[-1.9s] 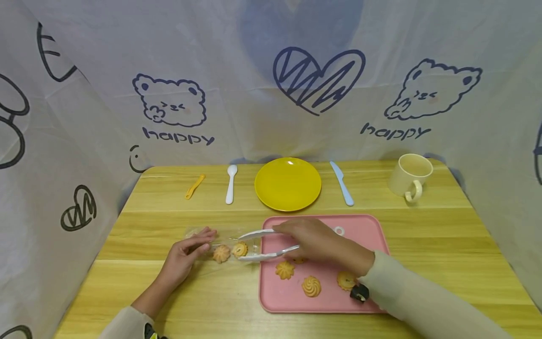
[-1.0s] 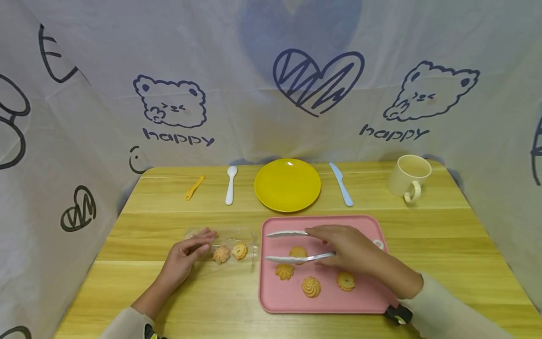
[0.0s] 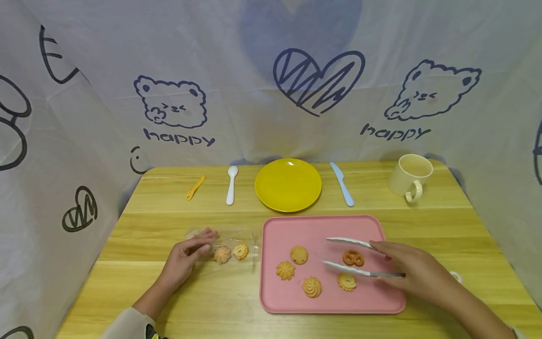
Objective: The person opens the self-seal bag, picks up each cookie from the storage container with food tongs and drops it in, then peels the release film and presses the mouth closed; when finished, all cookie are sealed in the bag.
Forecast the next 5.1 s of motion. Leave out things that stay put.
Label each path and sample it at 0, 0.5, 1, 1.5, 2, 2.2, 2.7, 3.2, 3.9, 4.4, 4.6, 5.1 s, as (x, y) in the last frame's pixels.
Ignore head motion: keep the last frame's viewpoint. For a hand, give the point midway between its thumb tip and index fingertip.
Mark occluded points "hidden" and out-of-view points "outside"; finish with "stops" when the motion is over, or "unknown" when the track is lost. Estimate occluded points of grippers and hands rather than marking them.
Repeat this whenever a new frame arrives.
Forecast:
white food tongs: (373, 259) (394, 267) (395, 264) (395, 263) (394, 260) (391, 256) (367, 243) (333, 240) (287, 237) (272, 240) stops
pretzel-shaped cookie: (353, 258) (353, 258) (353, 258) (353, 257) (351, 253) (348, 250) (327, 242) (296, 241) (252, 243) (242, 246) stops
right hand: (366, 256) (386, 262) (388, 261) (388, 259) (387, 255) (383, 252) (363, 241) (331, 236) (287, 233) (273, 236) stops

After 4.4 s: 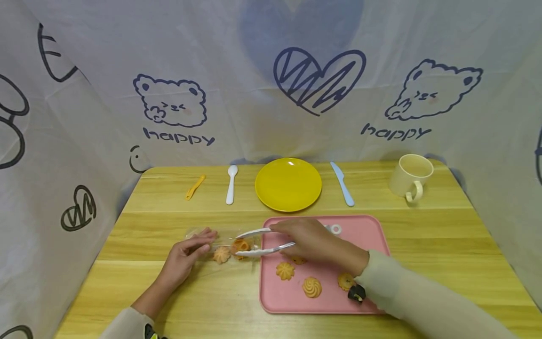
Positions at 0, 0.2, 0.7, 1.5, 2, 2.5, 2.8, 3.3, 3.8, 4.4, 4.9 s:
white food tongs: (272, 240) (269, 242) (270, 242) (286, 243) (307, 245) (323, 249) (329, 251) (334, 253) (336, 250) (337, 250) (327, 246)
round flat cookie: (299, 260) (299, 260) (299, 260) (299, 260) (299, 260) (299, 260) (299, 260) (301, 254) (301, 252) (301, 250) (292, 248)
right hand: (272, 236) (270, 237) (271, 238) (285, 240) (305, 241) (320, 245) (325, 246) (331, 247) (332, 245) (331, 246) (322, 242)

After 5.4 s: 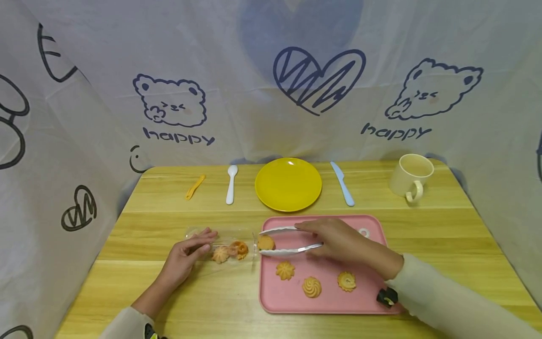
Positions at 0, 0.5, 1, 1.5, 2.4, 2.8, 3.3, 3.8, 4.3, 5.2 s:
white food tongs: (298, 240) (274, 239) (263, 241) (253, 245) (266, 243) (278, 245) (295, 250) (310, 257) stops
round flat cookie: (265, 244) (244, 245) (232, 245) (223, 250) stops
right hand: (296, 236) (274, 235) (263, 236) (254, 241) (267, 239) (277, 241) (293, 245) (308, 252) stops

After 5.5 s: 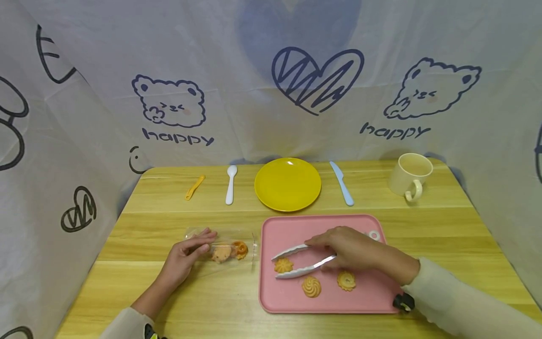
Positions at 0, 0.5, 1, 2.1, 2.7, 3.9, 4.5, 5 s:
white food tongs: (313, 257) (307, 253) (291, 241) (260, 240) (258, 241) (271, 241) (295, 247) (316, 256)
flower-shaped cookie: (284, 266) (279, 260) (263, 250) (235, 247) stops
right hand: (309, 250) (304, 248) (289, 237) (260, 235) (261, 235) (272, 236) (292, 241) (312, 250)

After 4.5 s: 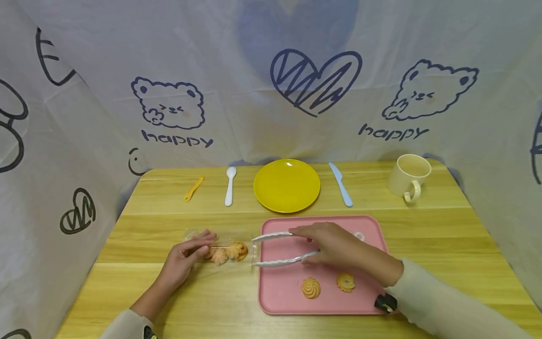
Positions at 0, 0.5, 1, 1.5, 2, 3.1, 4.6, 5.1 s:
white food tongs: (294, 248) (315, 257) (334, 273) (345, 282) (347, 283) (336, 266) (266, 238) (261, 237)
swirl cookie: (311, 288) (311, 288) (311, 288) (311, 288) (311, 286) (301, 269) (238, 245) (234, 243)
right hand: (292, 242) (311, 251) (329, 267) (339, 274) (340, 275) (328, 260) (267, 234) (261, 234)

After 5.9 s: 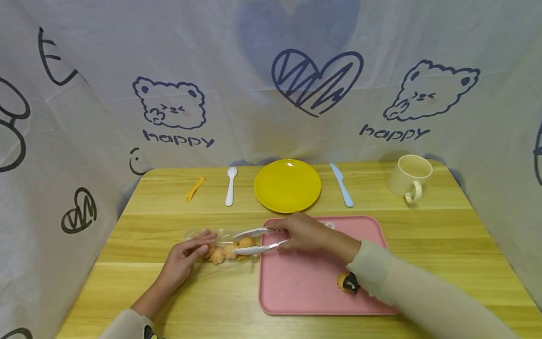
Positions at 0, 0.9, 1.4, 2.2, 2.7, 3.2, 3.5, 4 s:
white food tongs: (268, 239) (269, 240) (266, 237) (245, 240) (246, 240) (253, 241) (259, 240) (276, 242)
swirl cookie: (246, 244) (248, 244) (244, 241) (225, 244) stops
right hand: (268, 235) (269, 236) (266, 233) (249, 236) (250, 236) (255, 236) (261, 237) (275, 236)

